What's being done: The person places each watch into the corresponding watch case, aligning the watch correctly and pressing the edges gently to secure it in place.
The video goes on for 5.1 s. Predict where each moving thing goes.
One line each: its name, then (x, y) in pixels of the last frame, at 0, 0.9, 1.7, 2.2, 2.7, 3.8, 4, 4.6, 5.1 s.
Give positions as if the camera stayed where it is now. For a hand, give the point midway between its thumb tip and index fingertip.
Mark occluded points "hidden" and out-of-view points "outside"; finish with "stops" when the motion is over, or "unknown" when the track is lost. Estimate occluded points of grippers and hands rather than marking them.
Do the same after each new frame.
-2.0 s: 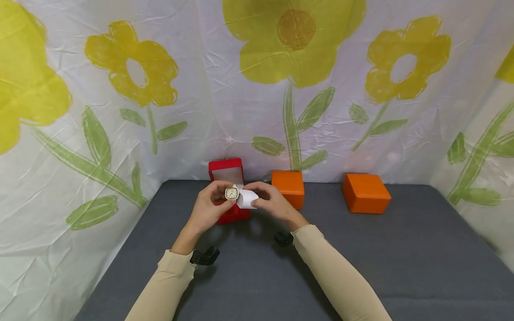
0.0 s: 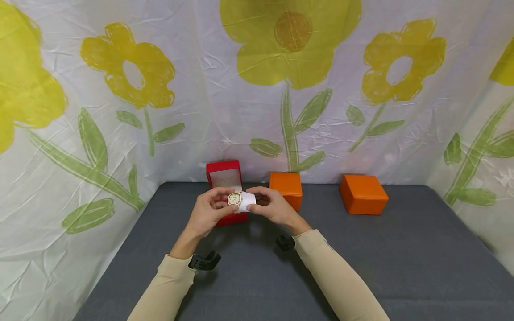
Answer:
gold square-faced wristwatch: (234, 200) (241, 202) (239, 203) (244, 204) (243, 206) (235, 204) (235, 204) (240, 202) (236, 202)
left hand: (231, 200) (235, 203) (234, 202) (237, 204) (239, 207) (234, 204) (235, 204) (234, 206) (229, 205)

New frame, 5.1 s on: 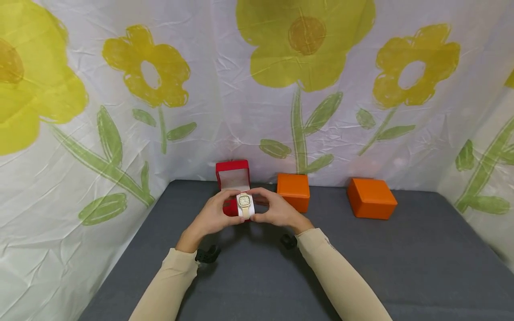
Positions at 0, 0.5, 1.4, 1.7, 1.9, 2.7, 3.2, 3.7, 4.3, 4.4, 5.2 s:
left hand: (238, 204) (231, 201) (230, 201) (229, 203) (230, 203) (222, 205) (221, 203) (219, 197) (219, 200) (219, 200) (222, 208)
right hand: (244, 204) (237, 200) (235, 201) (236, 203) (236, 202) (241, 169) (237, 167) (237, 172) (239, 180) (239, 182) (245, 202)

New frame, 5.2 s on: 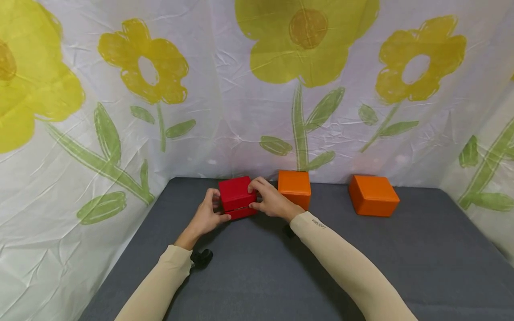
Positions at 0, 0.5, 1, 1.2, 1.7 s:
left hand: (222, 206) (222, 207) (221, 199) (221, 195) (222, 191)
right hand: (245, 200) (245, 199) (246, 194) (245, 193) (245, 189)

